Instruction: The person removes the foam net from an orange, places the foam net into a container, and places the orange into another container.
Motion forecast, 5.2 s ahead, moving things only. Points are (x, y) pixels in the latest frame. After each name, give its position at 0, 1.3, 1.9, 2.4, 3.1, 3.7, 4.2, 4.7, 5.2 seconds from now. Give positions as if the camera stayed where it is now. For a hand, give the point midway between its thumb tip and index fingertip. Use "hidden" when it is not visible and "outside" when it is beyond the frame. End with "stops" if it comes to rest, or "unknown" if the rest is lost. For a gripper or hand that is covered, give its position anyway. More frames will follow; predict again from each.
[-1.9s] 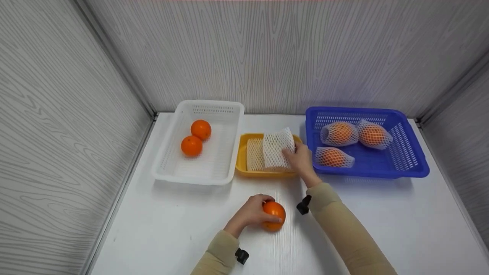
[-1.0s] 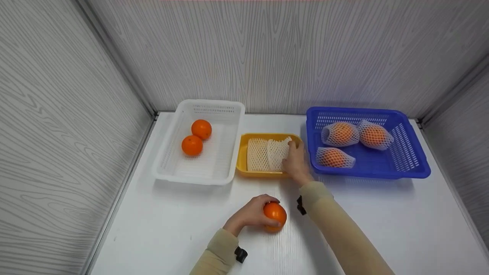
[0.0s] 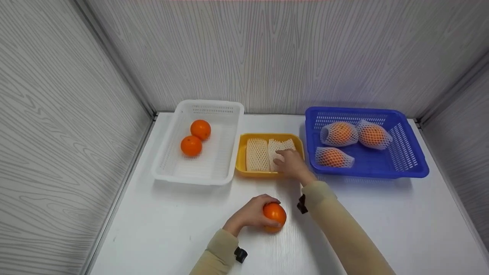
orange: (274, 217) (244, 189) (214, 169) (204, 154) (203, 143) (208, 143) (211, 147) (214, 152) (214, 143)
left hand: (277, 210) (246, 181) (214, 159) (204, 144) (201, 132) (205, 131) (206, 139) (210, 142) (206, 140)
right hand: (272, 152) (265, 158) (247, 166) (233, 170) (229, 168) stops

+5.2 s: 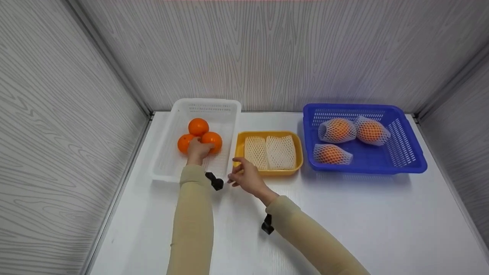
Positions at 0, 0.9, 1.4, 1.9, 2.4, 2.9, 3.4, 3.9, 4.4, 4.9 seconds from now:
orange: (212, 142) (214, 131) stops
left hand: (204, 139) (211, 134) (211, 135) (216, 136) (227, 141) (252, 150) (278, 159) (298, 167) (310, 168) (312, 165)
right hand: (227, 164) (228, 164) (243, 159) (265, 151) (291, 143) (314, 131) (323, 128) (327, 125) (327, 130) (325, 141)

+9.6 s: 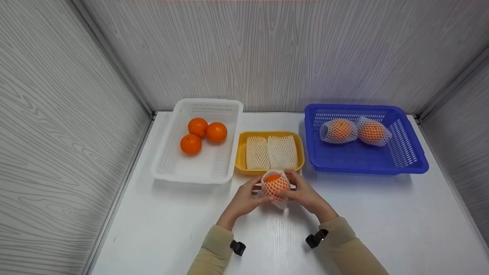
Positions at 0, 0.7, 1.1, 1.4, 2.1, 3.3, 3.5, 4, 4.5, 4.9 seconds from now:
orange: (276, 187) (272, 197) (272, 198) (271, 202) stops
white foam net: (276, 189) (272, 199) (272, 199) (271, 203) (272, 205) (273, 204) (274, 204) (276, 201) stops
left hand: (268, 182) (266, 189) stops
right hand: (274, 178) (269, 188) (272, 187) (272, 188) (273, 192) (275, 193) (275, 190) (277, 185) (278, 190) (275, 186)

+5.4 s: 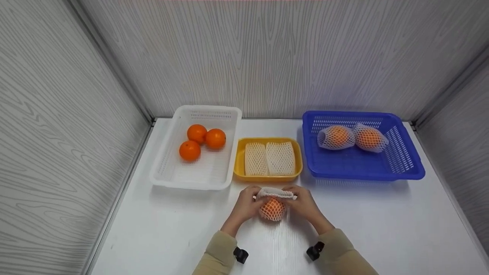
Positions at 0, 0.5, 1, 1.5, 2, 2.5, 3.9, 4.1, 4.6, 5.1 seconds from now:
white foam net: (274, 203) (274, 201) (274, 203) (272, 194) (272, 184) (265, 161) (255, 158) stops
left hand: (266, 193) (265, 193) (263, 193) (266, 196) (267, 204) stops
right hand: (275, 193) (276, 191) (275, 195) (273, 186) (272, 178) (266, 157) (261, 148) (258, 153) (254, 164) (257, 160)

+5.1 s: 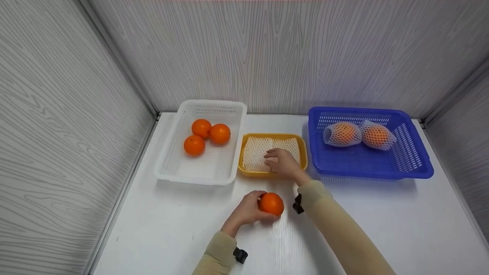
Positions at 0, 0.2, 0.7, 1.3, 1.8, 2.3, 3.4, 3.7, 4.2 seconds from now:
orange: (271, 205) (270, 203) (263, 189) (242, 168) (221, 150) (206, 139) (212, 153) (213, 155) (218, 150)
left hand: (269, 201) (268, 198) (261, 184) (240, 162) (219, 144) (205, 134) (208, 144) (208, 146) (206, 139)
right hand: (261, 156) (264, 155) (266, 153) (261, 153) (246, 161) (233, 169) (231, 166) stops

